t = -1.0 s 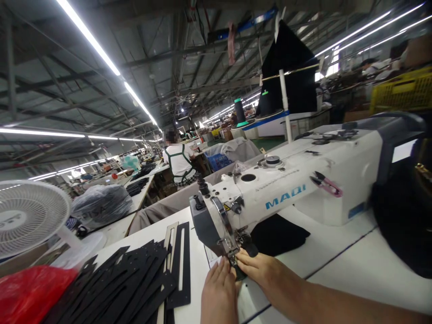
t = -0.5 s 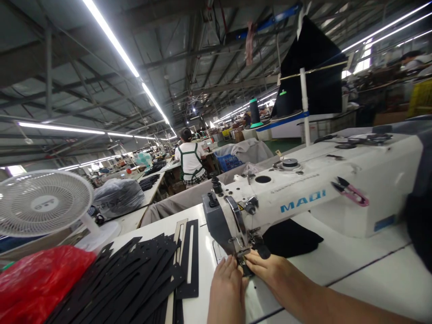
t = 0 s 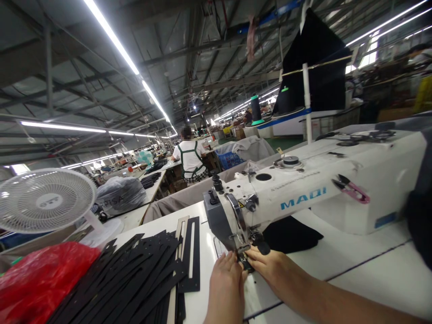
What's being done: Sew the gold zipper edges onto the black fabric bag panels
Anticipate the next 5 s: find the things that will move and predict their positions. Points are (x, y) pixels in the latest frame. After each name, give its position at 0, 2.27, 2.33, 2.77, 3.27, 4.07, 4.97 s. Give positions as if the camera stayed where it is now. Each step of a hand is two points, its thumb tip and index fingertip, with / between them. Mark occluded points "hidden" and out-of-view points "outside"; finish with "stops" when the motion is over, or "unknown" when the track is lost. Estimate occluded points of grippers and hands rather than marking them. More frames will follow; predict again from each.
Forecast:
black fabric panel with gold zipper and trim: (285, 238) hidden (306, 287) (321, 300) (338, 315) outside (332, 319)

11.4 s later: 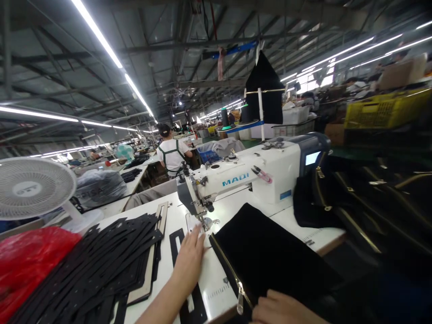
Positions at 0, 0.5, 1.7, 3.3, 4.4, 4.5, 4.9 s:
black fabric panel with gold zipper: (281, 235) (260, 251) (265, 248) (257, 249) (260, 262) (259, 261) (254, 239)
black slotted zipper trim strip: (186, 274) (186, 274) (186, 274) (192, 289) (219, 276) (219, 275) (216, 268)
left hand: (207, 246)/(211, 236) (235, 272)/(216, 228) (240, 290)/(216, 230) (187, 314)/(190, 278) (203, 245)/(214, 240) (201, 244)/(213, 239) (204, 242)/(211, 234)

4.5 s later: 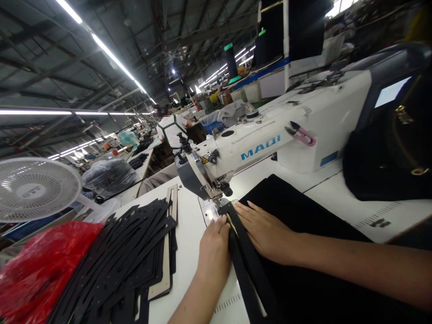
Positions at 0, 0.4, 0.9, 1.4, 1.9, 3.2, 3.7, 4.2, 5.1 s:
black fabric panel with gold zipper: (300, 252) (288, 223) (288, 213) (289, 214) (284, 222) (277, 210) (278, 206) (279, 209) (282, 215)
black slotted zipper trim strip: (244, 261) (241, 250) (235, 227) (236, 230) (240, 241) (227, 228) (228, 217) (234, 230) (240, 237)
right hand: (241, 230)/(228, 215) (241, 231)/(224, 214) (236, 230)/(224, 212) (241, 225)/(232, 208) (240, 234)/(224, 216) (231, 222)/(221, 206) (233, 220)/(223, 202) (236, 224)/(227, 203) (234, 228)/(220, 211)

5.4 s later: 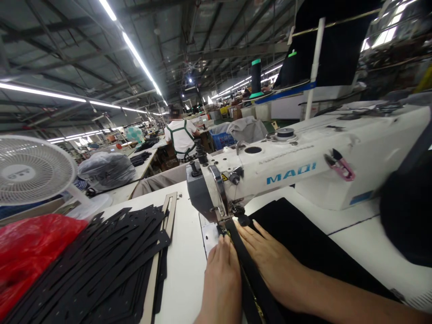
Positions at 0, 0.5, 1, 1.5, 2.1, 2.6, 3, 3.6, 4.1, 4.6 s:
black fabric panel with gold zipper: (307, 261) (302, 263) (301, 261) (318, 283) (311, 265) (284, 237) (284, 232) (282, 229) (286, 229) (287, 235)
black slotted zipper trim strip: (250, 279) (245, 279) (246, 270) (243, 277) (241, 264) (234, 241) (229, 230) (228, 234) (233, 236) (230, 240)
left hand: (225, 259)/(235, 242) (228, 255)/(237, 240) (225, 247)/(237, 241) (234, 295)/(249, 279) (228, 285)/(245, 275) (221, 254)/(233, 247) (219, 251)/(223, 252) (240, 281)/(252, 271) (244, 276)/(248, 283) (230, 279)/(242, 269)
right hand: (242, 262)/(226, 237) (241, 262)/(225, 237) (238, 254)/(224, 234) outside outside (254, 279)/(236, 279) (238, 258)/(237, 258) (234, 236)/(234, 242) unknown

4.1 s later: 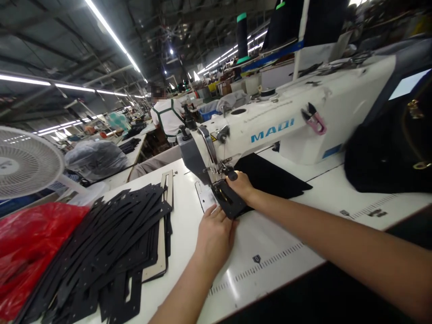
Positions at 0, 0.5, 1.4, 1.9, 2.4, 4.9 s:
black fabric panel with gold zipper: (267, 180) (268, 185) (255, 172) (256, 173) (253, 172) (264, 195)
black slotted zipper trim strip: (224, 193) (222, 197) (217, 188) (218, 188) (217, 188) (259, 195)
left hand: (234, 220)/(237, 224) (223, 223)/(233, 216) (214, 206)/(220, 203) (216, 202)/(222, 206) (217, 198)/(220, 202) (241, 228)/(249, 218)

